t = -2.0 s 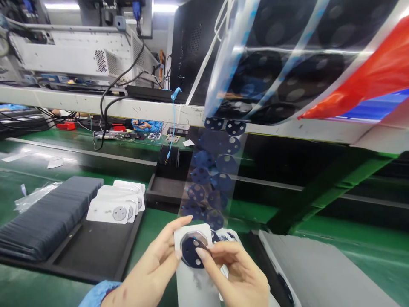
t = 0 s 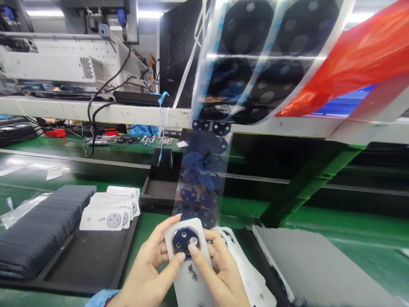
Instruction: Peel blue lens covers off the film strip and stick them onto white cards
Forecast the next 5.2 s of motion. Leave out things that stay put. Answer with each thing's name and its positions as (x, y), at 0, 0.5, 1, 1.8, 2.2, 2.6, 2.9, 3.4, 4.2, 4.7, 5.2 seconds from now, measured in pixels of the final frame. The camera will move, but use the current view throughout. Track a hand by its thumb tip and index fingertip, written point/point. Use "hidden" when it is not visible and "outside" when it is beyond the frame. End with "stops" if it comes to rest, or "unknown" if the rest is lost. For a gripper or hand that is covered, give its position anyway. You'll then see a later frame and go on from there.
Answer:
white card: (192, 269) (196, 279) (201, 283) (236, 275) (244, 273) stops
blue lens cover: (186, 242) (188, 253) (188, 250) (214, 246) (221, 244) (221, 244) (221, 244) (221, 244) (221, 244) (221, 244) hidden
white card: (102, 219) (102, 219) (102, 219) (102, 219) (101, 218) (105, 216) (104, 216) (106, 208) (176, 255) (178, 256) (177, 263)
left hand: (186, 248)/(180, 218) (189, 252)/(175, 218) (184, 245)/(179, 215) (114, 215)/(111, 209) (113, 211)/(110, 208) (113, 208)/(110, 209) (115, 207)/(113, 209) (111, 199)/(110, 201) (177, 218)/(183, 229) (178, 222)/(179, 231) (178, 228)/(180, 235)
right hand: (192, 243)/(189, 242) (189, 240)/(189, 253) (186, 237)/(188, 253) unknown

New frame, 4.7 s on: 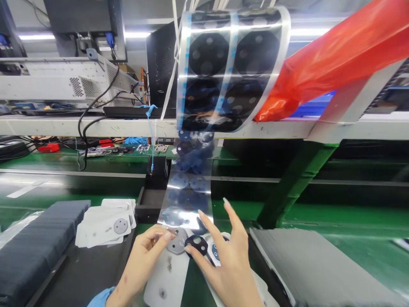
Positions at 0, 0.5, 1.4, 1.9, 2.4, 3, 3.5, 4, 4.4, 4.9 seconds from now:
white card: (168, 269) (167, 277) (148, 265) (123, 240) (177, 287) (180, 286) (181, 287) (182, 288) (183, 288) (180, 291)
blue lens cover: (196, 246) (194, 251) (190, 281) hidden hidden (184, 262) stops
left hand: (171, 233)/(173, 242) (171, 240)/(174, 246) (161, 227)/(164, 233) (114, 234)/(118, 224) (174, 259)/(166, 230) (173, 265)/(175, 240) stops
right hand: (196, 242)/(198, 218) (195, 244)/(191, 246) (198, 270)/(184, 280) unknown

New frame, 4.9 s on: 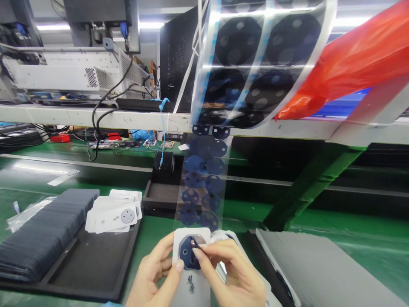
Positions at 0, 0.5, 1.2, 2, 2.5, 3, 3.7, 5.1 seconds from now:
white card: (192, 278) (186, 272) (197, 281) (185, 272) (184, 276) (228, 232) (246, 267) (246, 267)
blue lens cover: (191, 252) (188, 244) (194, 256) (182, 247) (182, 250) (227, 212) (219, 240) (219, 240)
white card: (115, 217) (115, 217) (115, 217) (115, 217) (115, 217) (115, 217) (113, 206) (165, 250)
left hand: (184, 257)/(187, 232) (186, 248)/(176, 229) (197, 258)/(183, 243) (182, 235)/(178, 239) (183, 236)/(180, 241) (143, 206)/(148, 199) (129, 204)/(123, 202) (176, 229)/(182, 231)
right hand: (198, 250)/(200, 253) (194, 247)/(227, 226) (194, 240)/(191, 240) (188, 245)/(183, 247) (184, 250)/(182, 238) (213, 229)/(247, 205) (234, 218)/(237, 205) (185, 229)/(179, 215)

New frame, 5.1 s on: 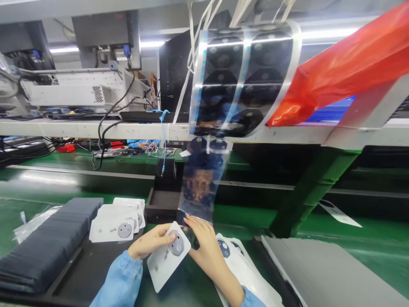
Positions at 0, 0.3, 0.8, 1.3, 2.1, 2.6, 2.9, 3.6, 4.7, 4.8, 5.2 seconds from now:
white card: (168, 257) (169, 270) (167, 259) (164, 267) (159, 253) (185, 271) (188, 268) (191, 272) (187, 269) (187, 269) (190, 272)
blue lens cover: hidden hidden hidden hidden hidden (187, 255) (190, 251) (188, 250) (186, 248) stops
left hand: (179, 237)/(185, 238) (175, 249)/(184, 245) (173, 225)/(175, 228) (176, 233)/(174, 241) (161, 213)/(164, 216) (174, 228)/(182, 238) (178, 230)/(185, 230) (179, 235)/(190, 231) (179, 238)/(190, 232) (179, 239)/(189, 232) (190, 245)/(191, 232)
right hand: (188, 236)/(182, 222) (194, 243)/(185, 238) (196, 253)/(183, 249) (203, 245)/(190, 244) unknown

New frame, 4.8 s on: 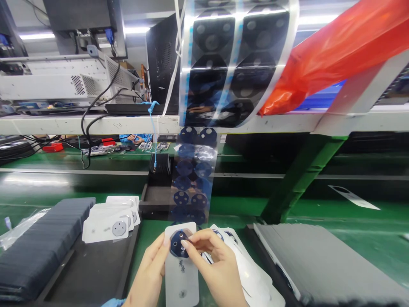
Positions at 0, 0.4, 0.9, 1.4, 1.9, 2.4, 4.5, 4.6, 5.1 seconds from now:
white card: (181, 265) (189, 269) (197, 278) (237, 264) (251, 279) stops
blue lens cover: (180, 244) (182, 242) (188, 252) (218, 238) (225, 249) stops
white card: (107, 229) (107, 229) (107, 229) (107, 229) (106, 229) (107, 227) (156, 229) (161, 238) (183, 268)
blue lens cover: hidden hidden hidden (195, 252) (195, 252) (195, 252) hidden (202, 271) (188, 250)
left hand: (172, 236)/(183, 228) (184, 241)/(185, 227) (196, 255)/(189, 236) (158, 234)/(159, 213) (115, 227)/(114, 219) (116, 224)/(113, 218) (153, 212)/(153, 218) (152, 216)/(154, 219) (172, 238)/(172, 231)
right hand: (183, 240)/(188, 246) (189, 237)/(204, 216) (194, 234)/(185, 232) (215, 229)/(209, 226) (218, 225)/(219, 225) (205, 246)/(205, 226) unknown

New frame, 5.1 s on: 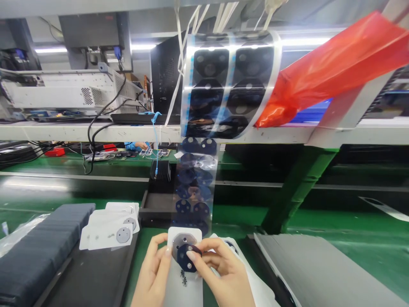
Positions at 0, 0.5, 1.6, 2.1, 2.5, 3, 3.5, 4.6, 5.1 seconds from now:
white card: (184, 275) (187, 280) (187, 283) (189, 286) (190, 279) (193, 284) (188, 279) (186, 280) (233, 251)
blue lens cover: (189, 258) (189, 257) (189, 257) (192, 258) (188, 253) (191, 257) (191, 256) (190, 261) (219, 228)
left hand: (173, 245)/(172, 239) (175, 255)/(178, 244) (176, 255)/(177, 245) (189, 258)/(182, 249) (187, 254)/(175, 242) (197, 270)/(181, 244) (188, 260)/(180, 244) (187, 267)/(183, 248) (126, 235)/(129, 217)
right hand: (189, 251)/(196, 253) (189, 250)/(196, 253) (188, 251)/(196, 256) (190, 256)/(199, 243) (187, 255)/(198, 230) (200, 237)/(198, 240) (185, 266)/(191, 242) (188, 245)/(194, 253) (227, 235)/(228, 235)

